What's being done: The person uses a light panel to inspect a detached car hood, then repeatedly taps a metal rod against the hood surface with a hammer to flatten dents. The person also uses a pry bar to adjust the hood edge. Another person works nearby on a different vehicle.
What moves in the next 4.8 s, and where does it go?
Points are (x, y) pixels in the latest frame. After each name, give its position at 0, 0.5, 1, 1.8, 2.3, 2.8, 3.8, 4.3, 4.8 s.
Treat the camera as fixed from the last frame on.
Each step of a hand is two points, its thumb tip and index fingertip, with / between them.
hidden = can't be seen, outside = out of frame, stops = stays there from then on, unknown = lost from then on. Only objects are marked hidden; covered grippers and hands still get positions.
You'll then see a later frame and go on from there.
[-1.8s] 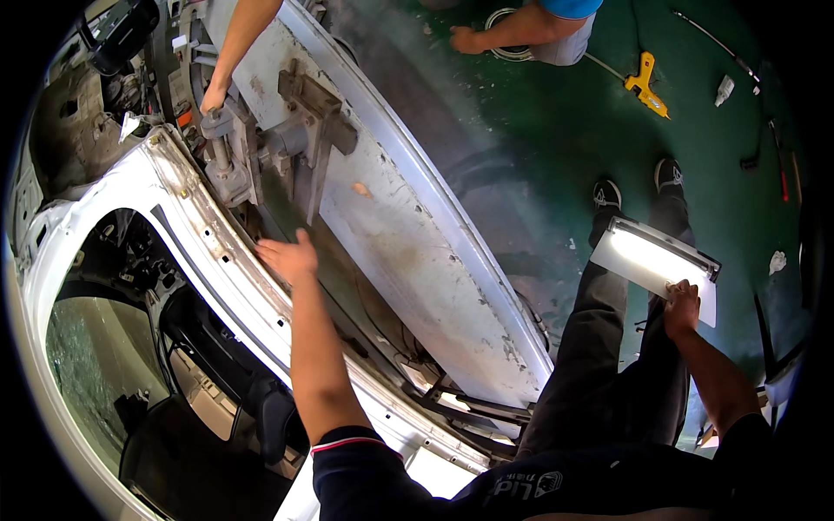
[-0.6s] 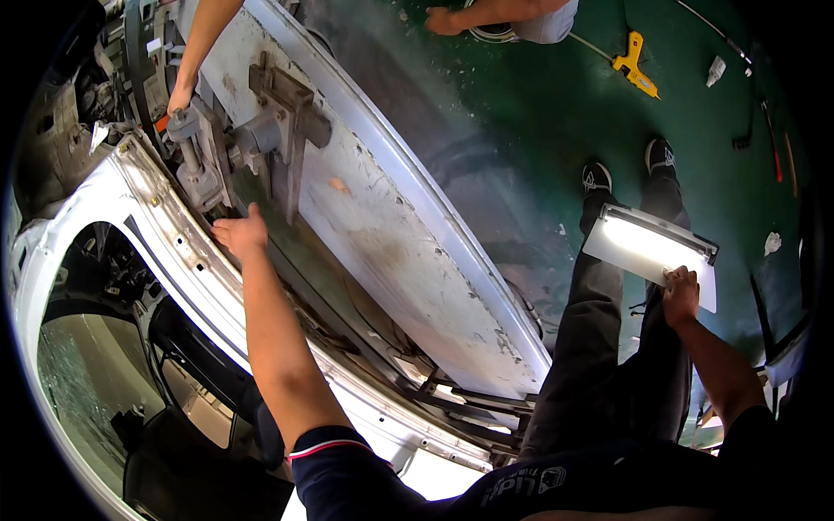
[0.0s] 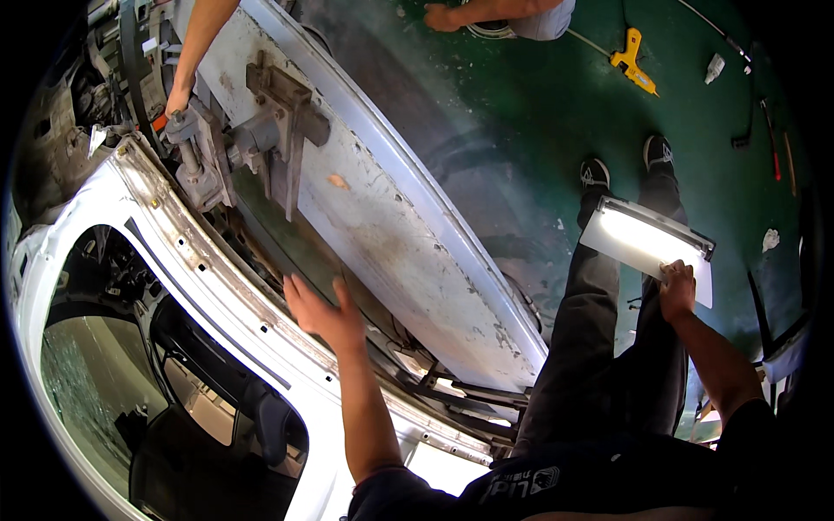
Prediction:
white LED light panel: (649, 247) (648, 246) (647, 248) (648, 244) (648, 243) (648, 240) (635, 212) (677, 189) (643, 231)
left hand: (335, 284)/(295, 275) (218, 337)/(216, 337) (217, 341)/(214, 339) (221, 341)/(217, 341) (225, 340)/(218, 343) (224, 341)/(217, 342) (227, 334)/(220, 344) (228, 325)/(224, 338) (223, 330)/(224, 335)
right hand: (665, 283)/(664, 266) (665, 281)/(662, 265) (664, 283)/(661, 266) (665, 279)/(664, 262) (667, 275)/(665, 260) (669, 273)/(665, 260) (671, 237)/(675, 231) (721, 213)/(721, 205) (689, 256)/(699, 247)

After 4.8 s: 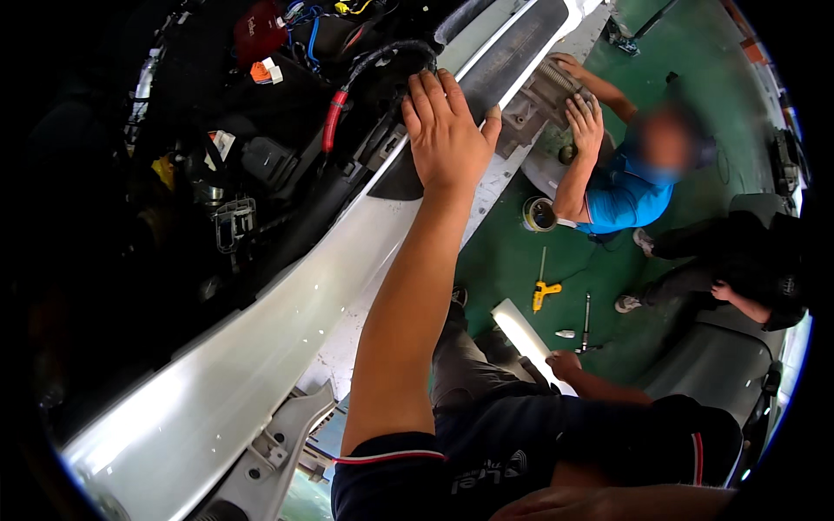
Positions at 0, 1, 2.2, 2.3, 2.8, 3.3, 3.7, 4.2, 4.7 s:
white LED light panel: (528, 341) (521, 319) (553, 375) (551, 355) (564, 361) (533, 423) (512, 447) (575, 456) (630, 374)
left hand: (494, 107)/(441, 72) (493, 112)/(451, 75) (695, 162)/(707, 157) (752, 77)/(763, 75) unknown
right hand: (549, 361)/(547, 363) (540, 347)/(540, 346) (534, 389)/(533, 387) (576, 342)/(574, 339) (554, 398)/(552, 396) (522, 440)/(518, 439) (498, 462)/(495, 460) (570, 467)/(571, 462) unknown

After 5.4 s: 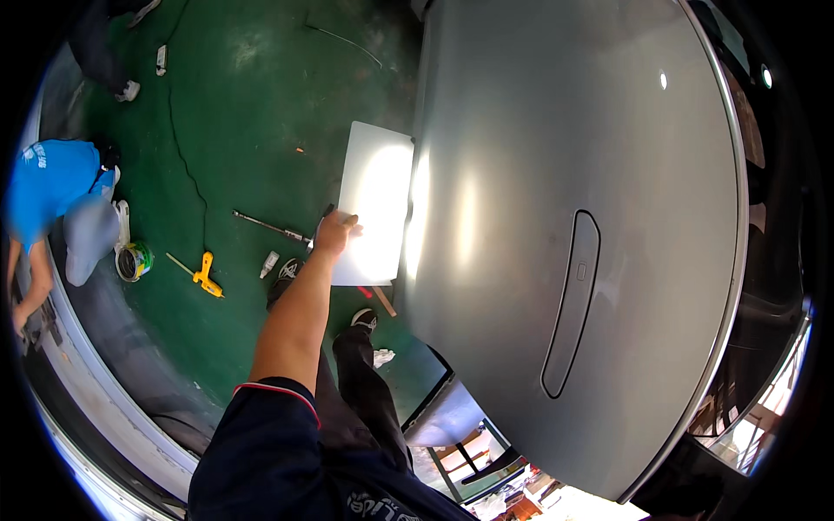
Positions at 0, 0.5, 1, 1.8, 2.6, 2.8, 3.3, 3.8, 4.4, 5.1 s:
white LED light panel: (373, 204) (375, 209) (372, 246) stops
red-handled hammer: (364, 290) (364, 290) (364, 290) (364, 290) (364, 290) (364, 290) (340, 302) (322, 410) (277, 398) (319, 283)
flat wooden stick: (384, 301) (384, 301) (384, 301) (384, 301) (384, 301) (377, 294) (367, 327) (359, 408) (307, 381) (399, 141)
left hand: (357, 215)/(357, 215) (348, 215)/(343, 215) (310, 252)/(303, 260) (294, 389)/(290, 385) (377, 400)/(366, 401) (378, 406)/(367, 406) (367, 411)/(361, 412) (326, 388)/(333, 381) (281, 390)/(282, 366) (357, 287)/(338, 274)

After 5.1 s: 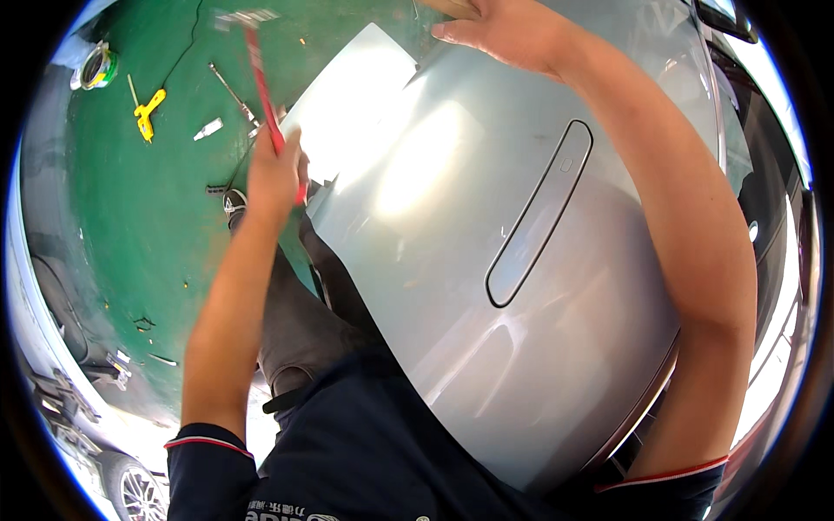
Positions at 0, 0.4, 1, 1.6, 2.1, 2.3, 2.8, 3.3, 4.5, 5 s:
red-handled hammer: (268, 111) (339, 135) (366, 146) (366, 145) (363, 144) (368, 143) (369, 140) (366, 143) (361, 148) (364, 142)
flat wooden stick: (446, 7) (417, 25) (368, 41) (381, 47) (395, 43) (400, 41) (400, 75) (388, 39) (408, 81) (386, 66)
left hand: (301, 134)/(289, 121) (336, 191)/(330, 175) (348, 188)/(354, 190) (348, 186)/(354, 186) (347, 187)/(353, 189) (351, 186)/(357, 188) (349, 182)/(356, 188) (348, 188)/(353, 188) stops
right hand: (447, 25)/(480, 30) (447, 37)/(471, 47) (414, 52)/(431, 60) (419, 59)/(437, 63) (406, 40)/(424, 52) (415, 63)/(434, 70) (431, 86)/(440, 77) (415, 53)/(420, 49) (415, 81)/(437, 78) (427, 73)/(432, 65)

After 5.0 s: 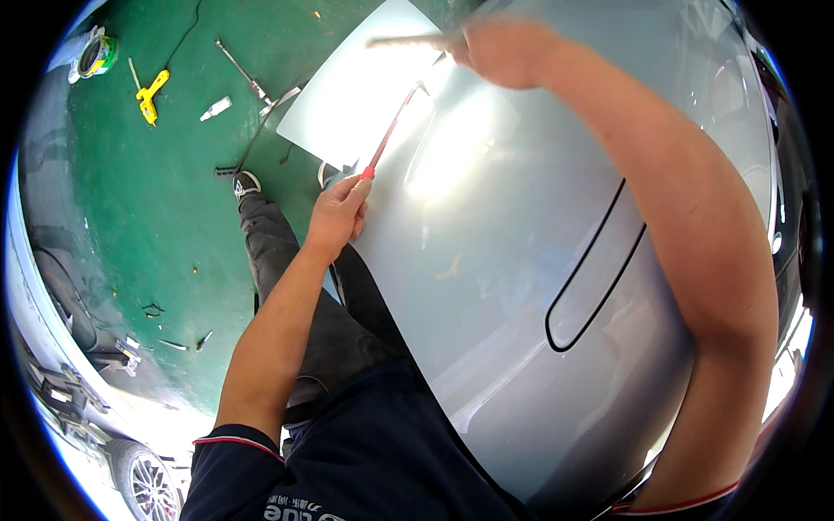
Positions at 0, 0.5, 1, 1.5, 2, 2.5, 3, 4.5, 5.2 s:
red-handled hammer: (390, 130) (396, 126) (401, 123) (397, 125) (382, 134) (391, 133) (393, 131) (395, 130) (407, 126)
flat wooden stick: (417, 43) (408, 3) (415, 16) (421, 29) hidden hidden hidden hidden hidden
right hand: (466, 54)/(471, 45) (455, 34)/(462, 27) outside (474, 46)/(477, 49) (438, 19)/(466, 14) outside/(466, 2) (451, 31)/(472, 31) (459, 26)/(481, 26) (482, 46)/(497, 42)

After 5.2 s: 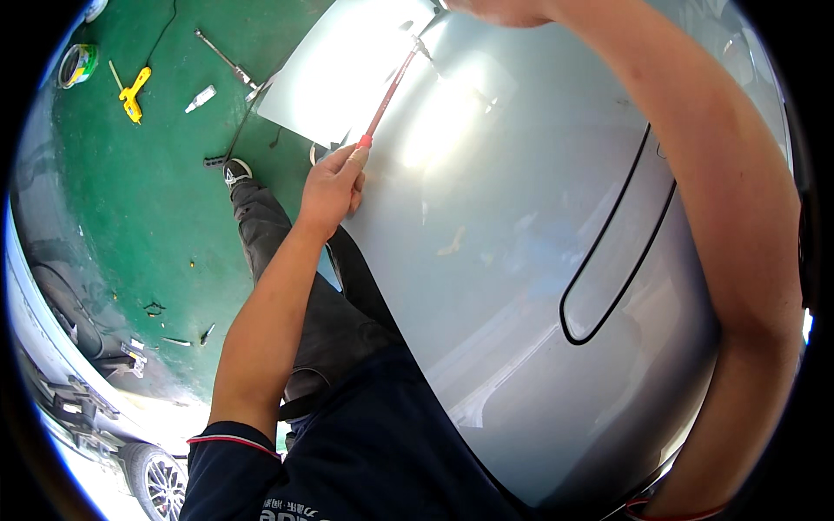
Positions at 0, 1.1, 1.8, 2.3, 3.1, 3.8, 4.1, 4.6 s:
red-handled hammer: (387, 95) (382, 109) (368, 108) (384, 102) (384, 95) (376, 104) (369, 107) (367, 113)
flat wooden stick: hidden hidden outside hidden hidden hidden (393, 6) hidden
left hand: (364, 152)/(370, 151) (359, 165)/(367, 162) (350, 167)/(357, 164) (362, 159)/(370, 159) (362, 152)/(369, 151) (354, 163)/(360, 160) (349, 166)/(356, 162) (346, 170)/(352, 166)
right hand: (461, 2)/outside outside outside outside outside outside outside outside

